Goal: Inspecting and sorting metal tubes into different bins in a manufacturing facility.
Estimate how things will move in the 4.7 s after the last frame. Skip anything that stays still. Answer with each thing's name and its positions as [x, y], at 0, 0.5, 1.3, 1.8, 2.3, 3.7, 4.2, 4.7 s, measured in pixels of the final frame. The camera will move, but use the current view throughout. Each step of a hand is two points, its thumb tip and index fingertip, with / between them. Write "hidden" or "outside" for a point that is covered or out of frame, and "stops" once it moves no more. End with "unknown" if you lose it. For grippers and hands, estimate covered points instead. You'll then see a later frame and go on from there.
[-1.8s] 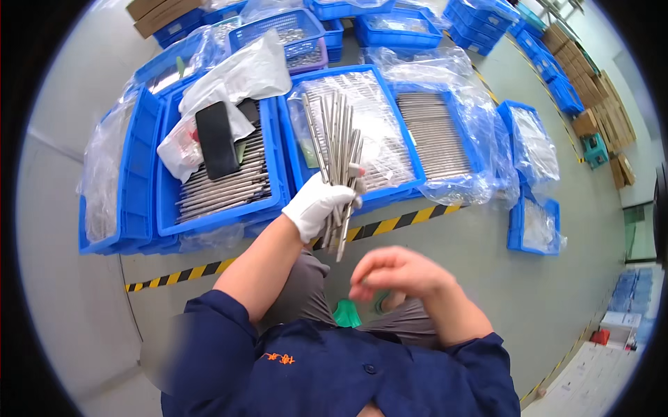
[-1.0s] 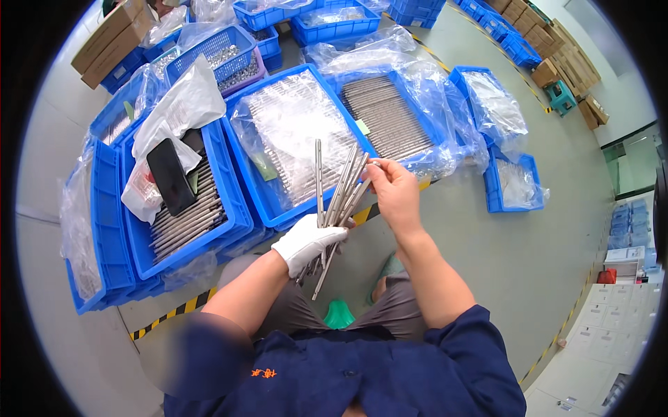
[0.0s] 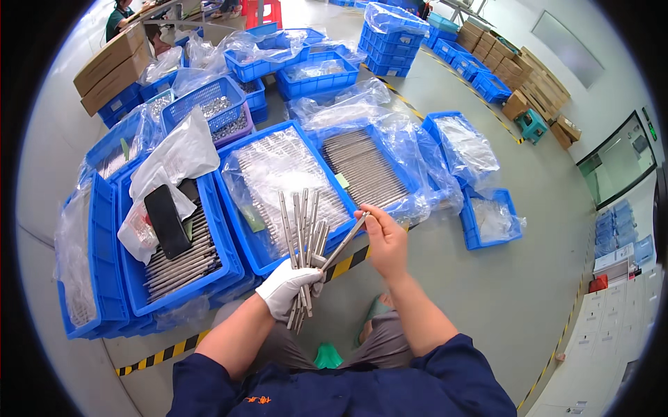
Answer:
bundle of metal tubes: [305, 255] [300, 250] [303, 250] [287, 239] [277, 241] [295, 248] [314, 259] [316, 266]
small metal ring gauge: [366, 215] hidden hidden [315, 305] [308, 303] hidden hidden [363, 239]
left hand: [322, 274]/[325, 267] [317, 267]/[318, 263] [323, 267]/[325, 263] [310, 264]/[311, 247] [301, 252]/[297, 236] [312, 269]/[318, 261] [327, 282]/[332, 279] [329, 288]/[332, 286]
right hand: [367, 220]/[364, 208] [324, 260]/[320, 253] [332, 252]/[327, 245] [312, 294]/[305, 298] [310, 293]/[301, 303] [340, 270]/[330, 266] [359, 230]/[354, 212] [368, 238]/[361, 230]

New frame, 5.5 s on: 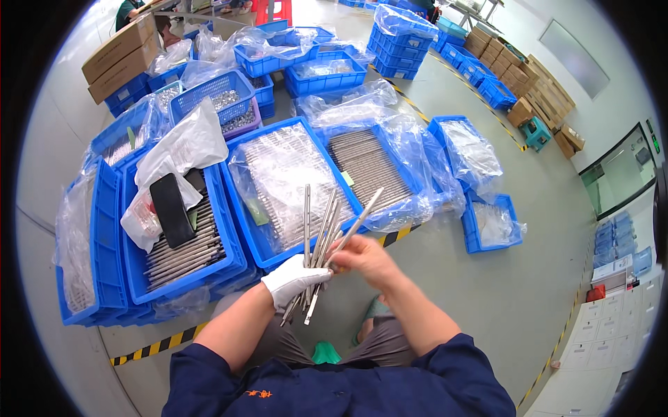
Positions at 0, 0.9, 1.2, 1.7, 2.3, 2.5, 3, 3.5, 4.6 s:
bundle of metal tubes: [318, 255] [294, 236] [282, 231] [326, 266] [324, 267] [323, 265] [318, 261] [299, 243] [267, 243]
small metal ring gauge: hidden [316, 321] [330, 292] [361, 229] hidden hidden hidden hidden [317, 334]
left hand: [332, 275]/[335, 271] [315, 256]/[316, 243] [302, 244]/[300, 234] [334, 291]/[336, 287] [334, 293]/[336, 286] [335, 286]/[335, 280] [337, 280]/[336, 272] [319, 256]/[317, 244] [283, 235]/[277, 226]
right hand: [340, 249]/[336, 242] [316, 309]/[310, 311] [328, 347]/[320, 343] [369, 225]/[362, 221] [351, 248]/[349, 244] [337, 258]/[333, 253] [341, 249]/[337, 243] [327, 264]/[318, 272] [319, 339]/[305, 338]

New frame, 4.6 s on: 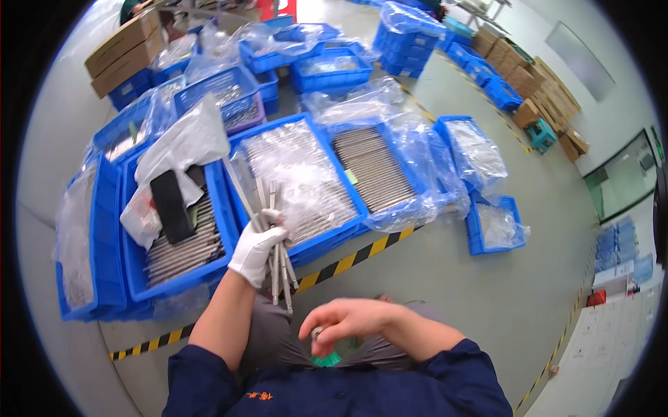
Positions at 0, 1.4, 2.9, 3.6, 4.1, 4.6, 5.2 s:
bundle of metal tubes: [269, 238] [324, 271] [288, 238] [337, 280] [331, 282] [321, 273] [305, 256]
small metal ring gauge: [317, 333] hidden hidden [389, 219] [375, 224] hidden hidden
left hand: [286, 230]/[280, 221] [340, 285]/[343, 278] [306, 236]/[300, 221] [344, 303]/[352, 293] [343, 299]/[351, 288] [339, 280]/[344, 256] [324, 245]/[326, 239]
right hand: [319, 338]/[305, 337] [342, 257]/[338, 250] [315, 345]/[308, 348] [396, 216]/[386, 215] [376, 227]/[369, 226] [394, 207]/[387, 209] [337, 249]/[325, 257]

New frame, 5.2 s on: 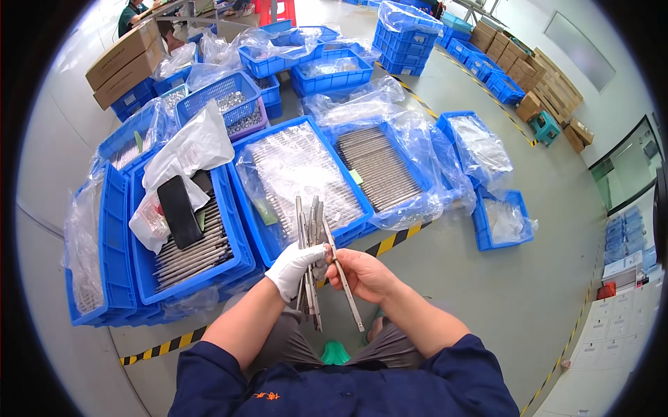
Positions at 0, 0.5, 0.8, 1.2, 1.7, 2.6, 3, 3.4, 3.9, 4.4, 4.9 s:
bundle of metal tubes: [310, 259] [303, 251] [300, 252] [277, 243] [277, 234] [330, 258] [247, 285] [152, 201] [57, 188] [103, 159] [124, 167]
left hand: [328, 247]/[330, 241] [316, 246]/[318, 243] [314, 246]/[315, 245] [281, 224]/[285, 226] [267, 210]/[275, 213] [354, 304]/[344, 283] [278, 313]/[272, 304] [172, 248]/[175, 237] [64, 198]/[66, 201] [102, 169]/[103, 174] [127, 174]/[120, 177]
right hand: [341, 250]/[330, 259] [324, 281]/[317, 289] [321, 286]/[314, 293] [320, 307]/[316, 311] [349, 268]/[341, 272] [357, 272]/[330, 263] [312, 245]/[303, 251] [239, 158]/[235, 161] [152, 136]/[155, 138] [151, 159]/[152, 158] [152, 164]/[152, 161]

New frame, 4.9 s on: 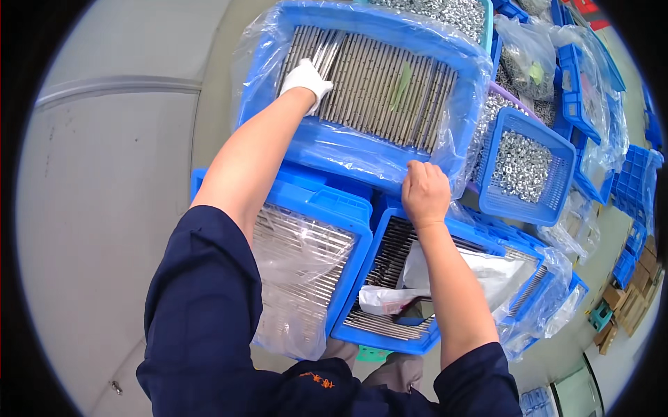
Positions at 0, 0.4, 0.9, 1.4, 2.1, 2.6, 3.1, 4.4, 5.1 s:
bundle of metal tubes: [323, 60] [311, 68] hidden hidden hidden hidden hidden hidden hidden
left hand: [329, 83]/[306, 69] [305, 88]/[307, 60] [302, 114]/[327, 72] [304, 116]/[333, 78] [327, 122]/[364, 93] [302, 113]/[321, 84] [281, 112]/[314, 75] [416, 133]/[424, 117] [406, 135]/[431, 118]

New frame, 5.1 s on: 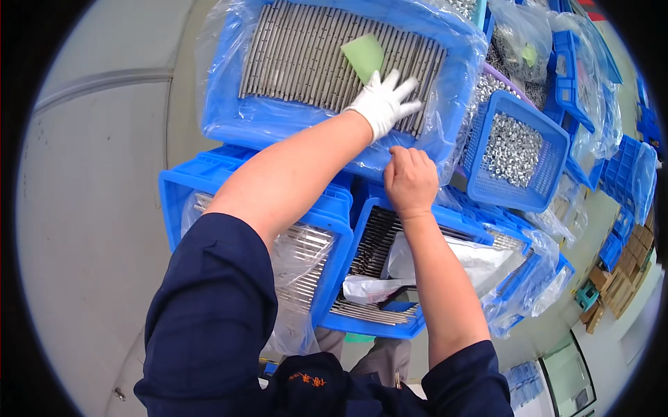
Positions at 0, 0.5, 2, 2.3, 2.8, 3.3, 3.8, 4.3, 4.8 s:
left hand: [390, 116]/[418, 99] [412, 116]/[429, 108] [408, 381]/[418, 382] [418, 379]/[429, 378] [454, 356]/[461, 352] [511, 288]/[515, 278] [522, 222]/[521, 204] [522, 214]/[521, 201] [517, 214]/[517, 201]
right hand: [391, 160]/[395, 154] [397, 160]/[398, 153] outside [431, 373]/[436, 370] [439, 339]/[437, 336] [450, 353]/[452, 350] [458, 342]/[458, 338] [460, 338]/[459, 334] [461, 338]/[459, 334]

